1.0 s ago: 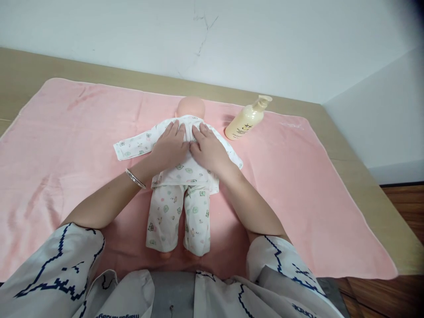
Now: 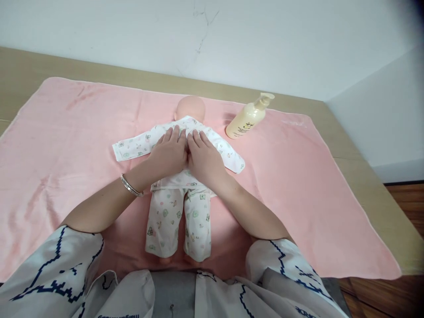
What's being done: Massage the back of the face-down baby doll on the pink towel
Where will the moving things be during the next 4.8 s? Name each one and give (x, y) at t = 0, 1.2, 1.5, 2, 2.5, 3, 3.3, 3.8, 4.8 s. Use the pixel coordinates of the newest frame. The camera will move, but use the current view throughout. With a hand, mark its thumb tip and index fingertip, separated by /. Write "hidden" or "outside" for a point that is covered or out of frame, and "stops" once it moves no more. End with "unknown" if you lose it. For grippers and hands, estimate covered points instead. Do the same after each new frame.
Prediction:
left hand: (186, 148)/(189, 131) (181, 133)/(182, 121) (184, 144)/(180, 128) (182, 134)/(178, 122) (181, 137)/(180, 125) (181, 139)/(181, 127) (183, 137)/(183, 129) (199, 118)/(202, 109) (236, 73)/(252, 83)
right hand: (190, 151)/(186, 134) (187, 148)/(189, 130) (191, 142)/(189, 124) (187, 141)/(186, 128) (190, 138)/(188, 123) (190, 138)/(188, 122) (191, 137)/(187, 123) (259, 103)/(269, 71) (252, 109)/(252, 92)

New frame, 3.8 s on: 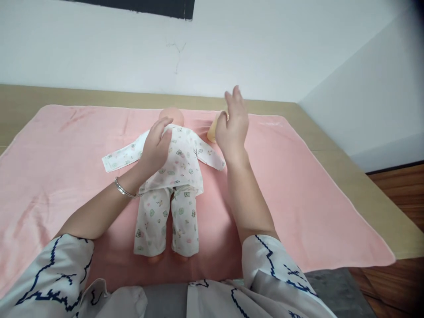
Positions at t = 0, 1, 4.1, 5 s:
left hand: (170, 127)/(175, 120) (197, 90)/(215, 96) (184, 153)/(199, 134) (150, 133)/(160, 132)
right hand: (221, 111)/(222, 87) (221, 116)/(219, 103) (183, 151)/(189, 107) (167, 145)/(166, 133)

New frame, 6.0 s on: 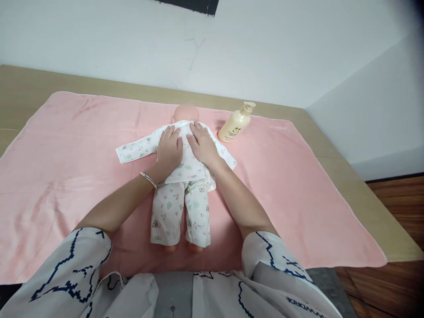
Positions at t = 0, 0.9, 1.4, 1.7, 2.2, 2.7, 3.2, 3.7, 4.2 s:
left hand: (182, 137)/(182, 131) (179, 135)/(178, 126) (185, 143)/(184, 132) (179, 135)/(176, 125) (180, 138)/(182, 128) (181, 140)/(181, 128) (180, 141)/(179, 129) (183, 146)/(180, 132) (186, 148)/(181, 131)
right hand: (188, 134)/(190, 123) (186, 146)/(189, 133) (188, 140)/(190, 127) (185, 146)/(185, 133) (185, 147)/(187, 133) (187, 139)/(190, 125) (187, 143)/(189, 129) (191, 140)/(191, 127) (190, 137)/(190, 126)

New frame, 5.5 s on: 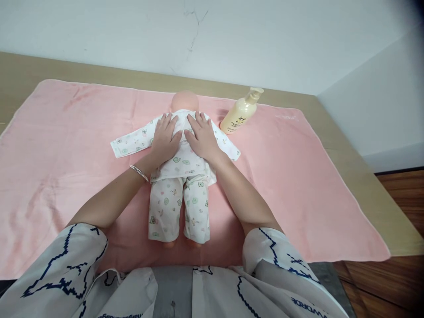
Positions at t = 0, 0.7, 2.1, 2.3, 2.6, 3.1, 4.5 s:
left hand: (181, 130)/(178, 117) (180, 134)/(176, 119) (181, 140)/(185, 124) (180, 132)/(179, 117) (179, 143)/(183, 127) (182, 144)/(186, 129) (175, 131)/(177, 122)
right hand: (186, 130)/(188, 115) (186, 132)/(187, 117) (187, 141)/(186, 126) (188, 130)/(188, 116) (186, 143)/(188, 127) (185, 145)/(187, 129) (185, 132)/(183, 117)

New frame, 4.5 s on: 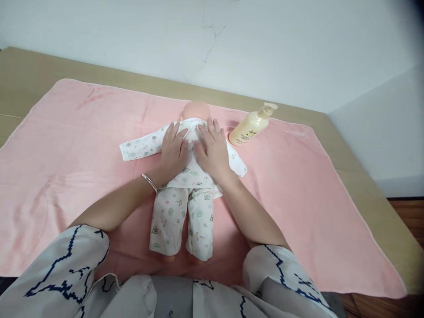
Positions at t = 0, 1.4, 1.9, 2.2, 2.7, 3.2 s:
left hand: (186, 139)/(188, 130) (187, 124)/(184, 116) (256, 87)/(259, 95) (255, 72)/(262, 87) (228, 113)/(228, 117) (184, 93)/(196, 87)
right hand: (196, 142)/(195, 126) (254, 115)/(262, 91) (256, 122)/(267, 99) (254, 124)/(264, 101) (246, 124)/(252, 109) (245, 122)/(243, 121)

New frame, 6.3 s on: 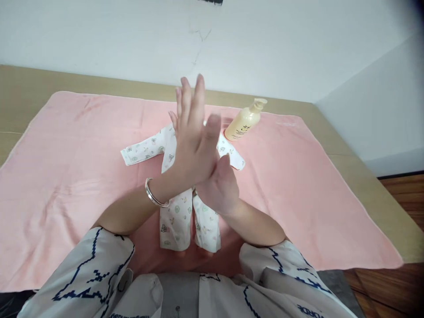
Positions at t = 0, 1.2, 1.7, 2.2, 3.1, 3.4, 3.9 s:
right hand: (221, 152)/(195, 116) (236, 144)/(204, 108) unknown

